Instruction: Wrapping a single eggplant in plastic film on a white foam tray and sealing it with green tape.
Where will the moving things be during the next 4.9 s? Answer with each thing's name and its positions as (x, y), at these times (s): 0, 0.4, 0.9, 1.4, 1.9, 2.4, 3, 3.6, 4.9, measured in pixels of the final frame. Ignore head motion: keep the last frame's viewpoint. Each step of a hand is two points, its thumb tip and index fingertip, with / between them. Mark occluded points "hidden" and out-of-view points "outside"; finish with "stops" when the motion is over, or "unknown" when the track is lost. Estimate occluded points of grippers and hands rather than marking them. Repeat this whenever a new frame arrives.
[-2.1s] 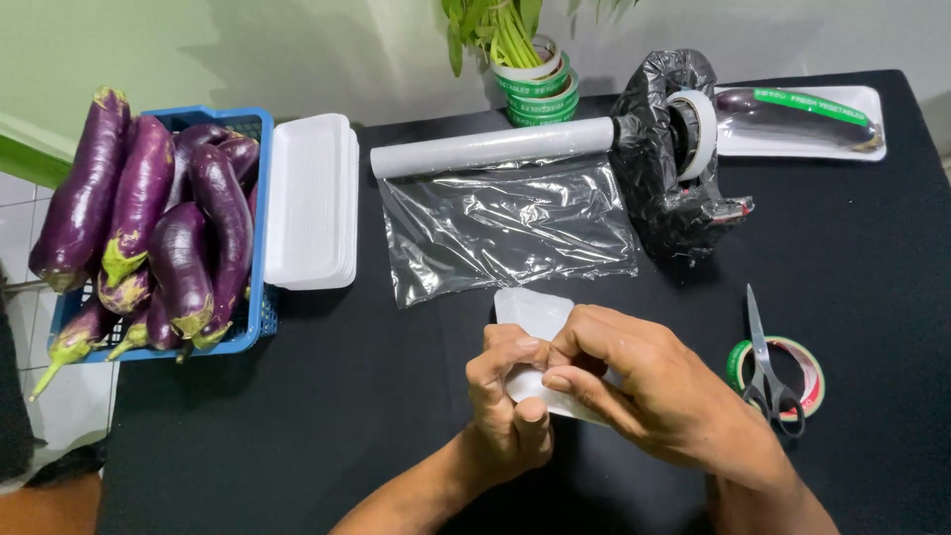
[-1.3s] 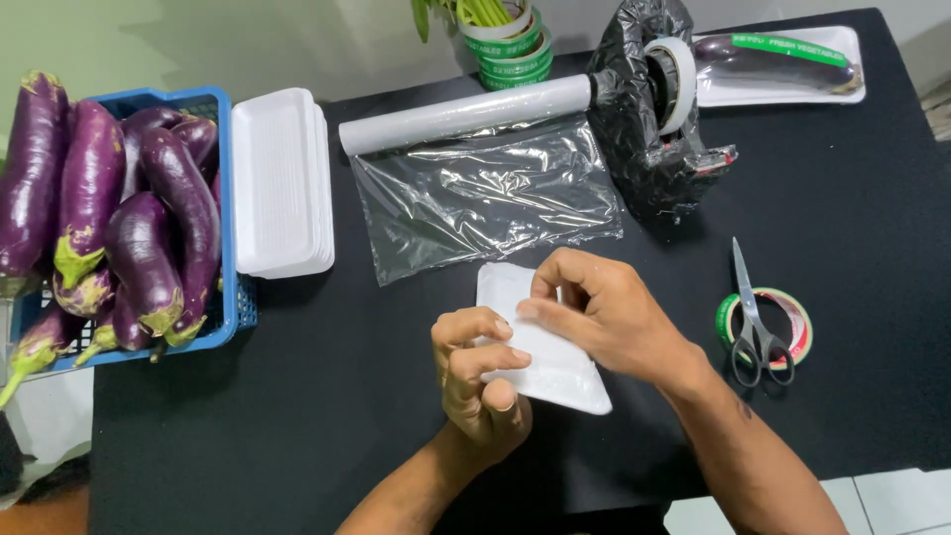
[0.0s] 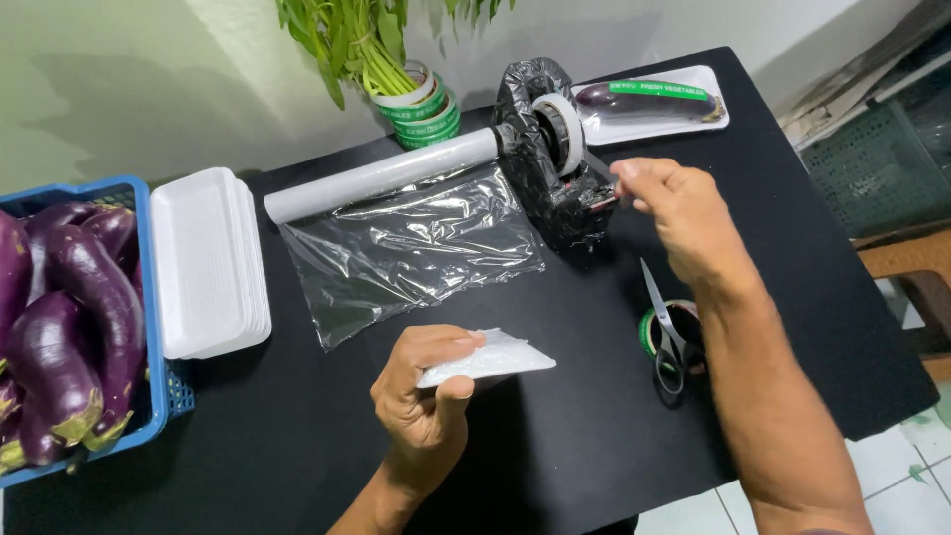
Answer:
film-wrapped white foam tray with small eggplant: (487, 358) (494, 361) (494, 386) (504, 394) (501, 384) (498, 400) (502, 398) (490, 376) (490, 396)
left hand: (462, 383)/(470, 349) (467, 383)/(475, 352) (463, 407)/(489, 387) (478, 423)/(500, 404) (470, 413)/(490, 397) (482, 426)/(501, 407) (475, 434)/(495, 404) (464, 398)/(476, 364) (441, 412)/(481, 389)
right hand: (624, 169)/(617, 194) (609, 211)/(616, 224) (550, 408)/(566, 427) (533, 405)/(548, 395) (554, 435)/(577, 421) (538, 438)/(562, 427) (516, 403)/(518, 359) (597, 174)/(594, 198) (465, 409)/(492, 392)

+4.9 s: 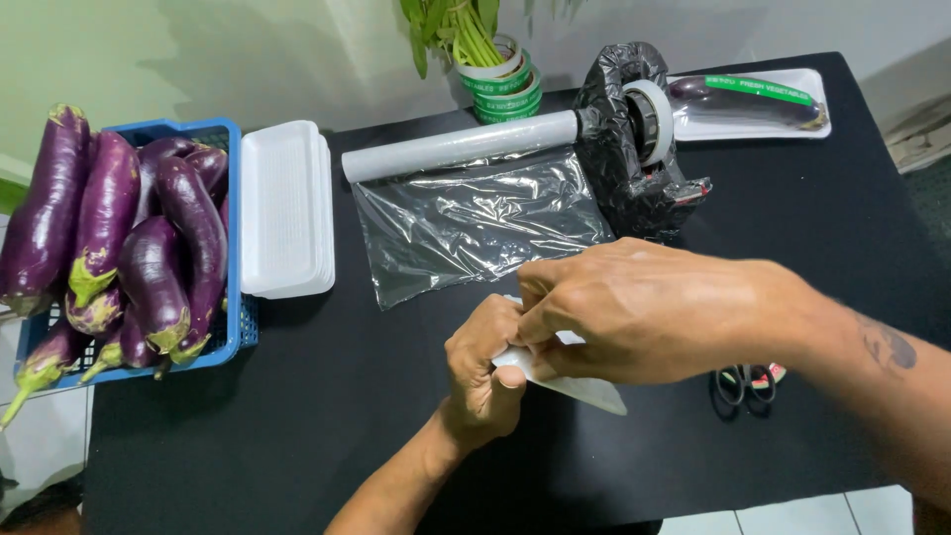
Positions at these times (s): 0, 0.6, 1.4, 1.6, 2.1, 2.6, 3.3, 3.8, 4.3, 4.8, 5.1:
film-wrapped white foam tray with small eggplant: (553, 369) (564, 369) (559, 347) (552, 338) (506, 325) (507, 352) (508, 348) (514, 349) (532, 376) (526, 361) (525, 349)
left hand: (512, 373)/(541, 362) (515, 388)/(548, 365) (502, 370)/(545, 345) (506, 357)/(546, 340) (374, 272)/(442, 269) (460, 338)/(427, 321) (513, 393)/(491, 317) (520, 386)/(473, 314) (560, 471)/(527, 350) (499, 425)/(465, 335) (496, 403)/(467, 317)
right hand: (527, 377)/(552, 366) (546, 382)/(571, 354) (537, 280)/(542, 272) (580, 392)/(563, 324) (599, 298)/(564, 308) (564, 285)/(557, 323) (502, 380)/(504, 312) (541, 344)/(538, 302) (583, 302)/(582, 306) (605, 334)/(613, 330) (606, 326)/(619, 321)

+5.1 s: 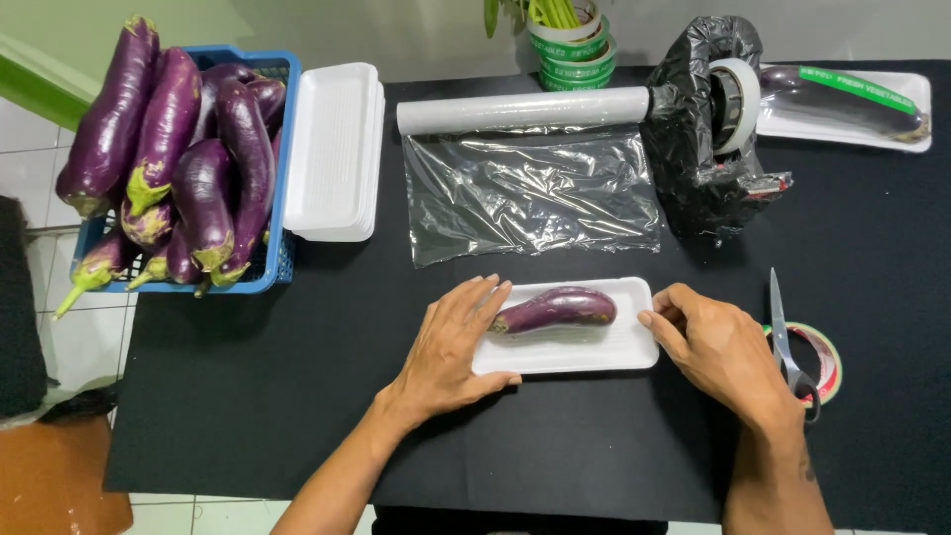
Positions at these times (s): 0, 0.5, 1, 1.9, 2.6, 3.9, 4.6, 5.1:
green printed tape roll: (799, 364) (799, 364) (799, 364) (733, 350) (742, 362) (575, 226) (581, 237) (615, 250)
black-handled scissors: (783, 351) (783, 351) (783, 351) (774, 333) (837, 353) stops
left hand: (521, 378)/(506, 287) (435, 275)/(424, 243) (466, 243)/(457, 214) (473, 245)/(477, 224) (735, 409)/(734, 393) (592, 272)/(589, 175) (594, 312)/(590, 138) (597, 325)/(589, 145)
right hand: (647, 318)/(660, 316) (653, 299)/(657, 315) (651, 301)/(653, 306) (690, 363)/(756, 327) (795, 332)/(810, 313) (591, 288)/(580, 274) (622, 277)/(611, 274) (685, 206)/(674, 241)

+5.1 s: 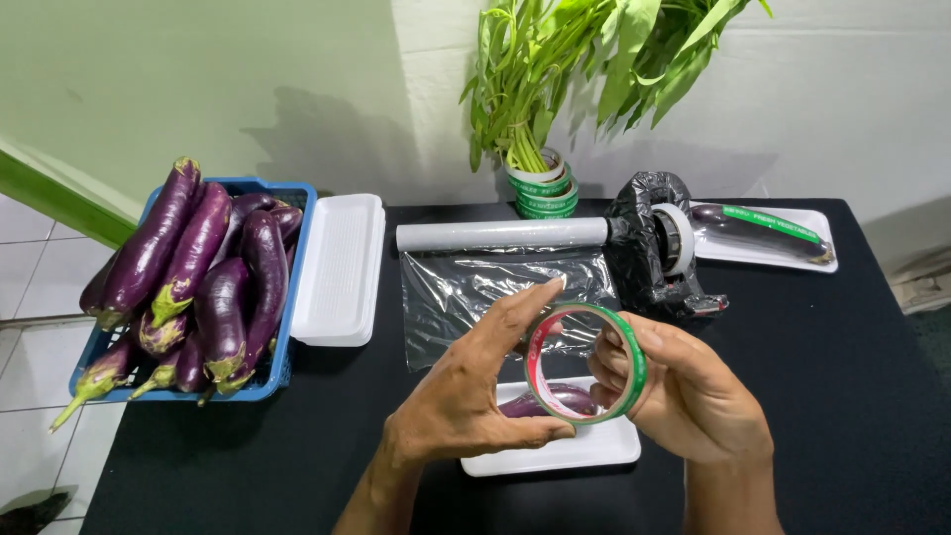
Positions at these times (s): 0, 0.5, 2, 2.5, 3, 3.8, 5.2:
green printed tape roll: (585, 364) (553, 344) (595, 367) (596, 359) (574, 358) (550, 366) (555, 355)
left hand: (574, 434)/(559, 286) (553, 391)/(547, 291) (586, 425)/(583, 413) (573, 419)/(586, 407) (581, 384)/(578, 413) (539, 353)/(540, 369) (532, 375)/(540, 392)
right hand: (637, 331)/(632, 359) (599, 361)/(589, 297) (582, 337)/(567, 344) (583, 331)/(595, 277) (608, 336)/(584, 318) (582, 391)/(583, 346) (599, 372)/(590, 330)

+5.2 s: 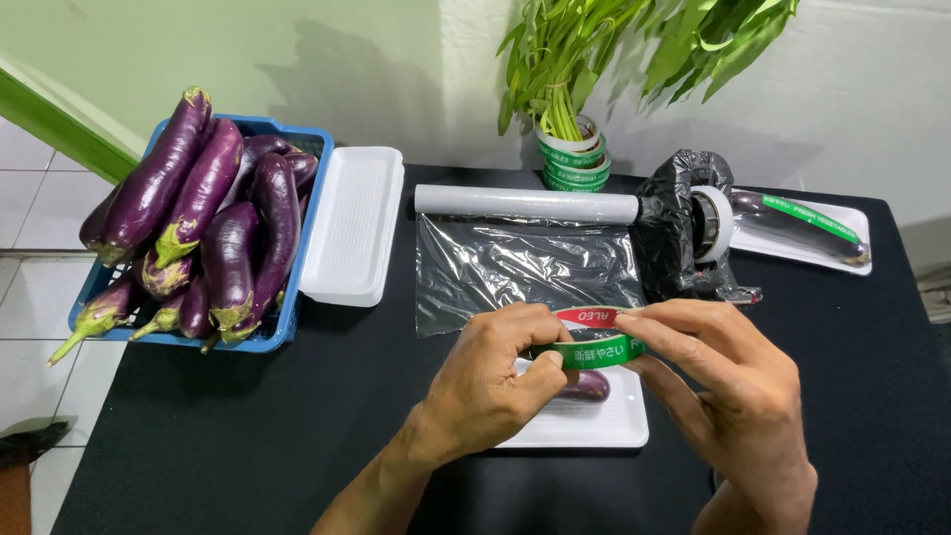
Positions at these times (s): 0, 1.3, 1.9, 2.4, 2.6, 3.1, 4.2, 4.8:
green printed tape roll: (585, 337) (622, 354) (618, 350) (586, 350) (587, 320) (586, 330) (571, 325) (572, 323)
left hand: (559, 356)/(565, 374) (598, 381)/(607, 395) (595, 399)/(615, 402) (558, 359)/(580, 359) (611, 368)/(568, 250) (600, 399)/(586, 260) (566, 392)/(587, 270) (567, 390)/(584, 263)
right hand: (630, 359)/(627, 314) (639, 326)/(625, 294) (607, 307)/(579, 323) (621, 388)/(609, 331) (613, 380)/(621, 344) (610, 387)/(632, 326) (582, 382)/(604, 379) (580, 381)/(601, 382)

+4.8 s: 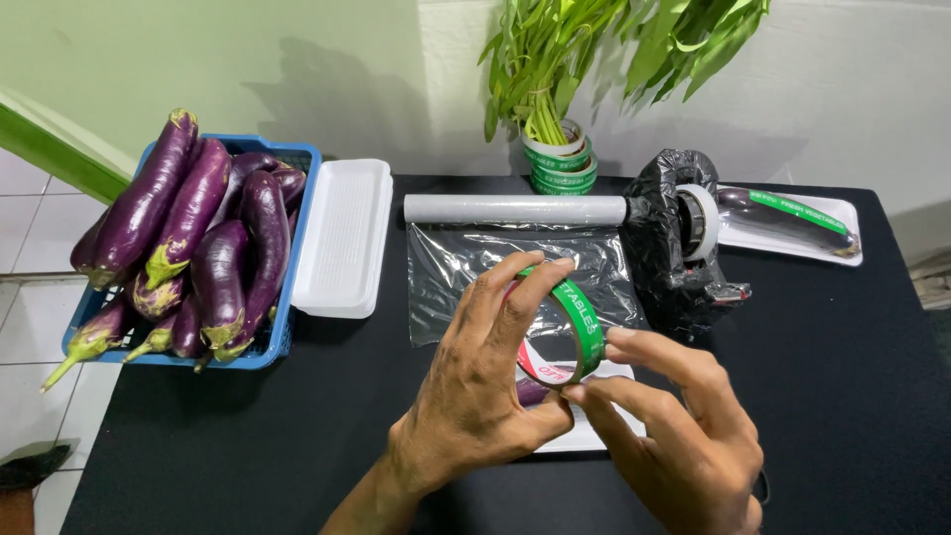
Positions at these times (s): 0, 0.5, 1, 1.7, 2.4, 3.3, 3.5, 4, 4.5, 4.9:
green printed tape roll: (559, 327) (558, 326) (556, 327) (557, 332) (559, 329) (559, 330) (559, 330) (561, 334) (575, 357) (569, 366)
left hand: (557, 393)/(566, 266) (565, 389)/(569, 268) (570, 388)/(569, 270) (572, 390)/(565, 272) (568, 391)/(567, 267) (570, 385)/(565, 267) (571, 390)/(566, 265) (571, 399)/(568, 267) (580, 420)/(595, 288) (573, 430)/(590, 289)
right hand: (569, 384)/(589, 384) (571, 387)/(588, 388) (574, 384)/(581, 387) (576, 388)/(576, 388) (575, 383)/(571, 383) (579, 379)/(581, 386) (577, 378)/(586, 385) (574, 385)/(612, 355) (624, 377)/(623, 362) (613, 366)/(625, 367)

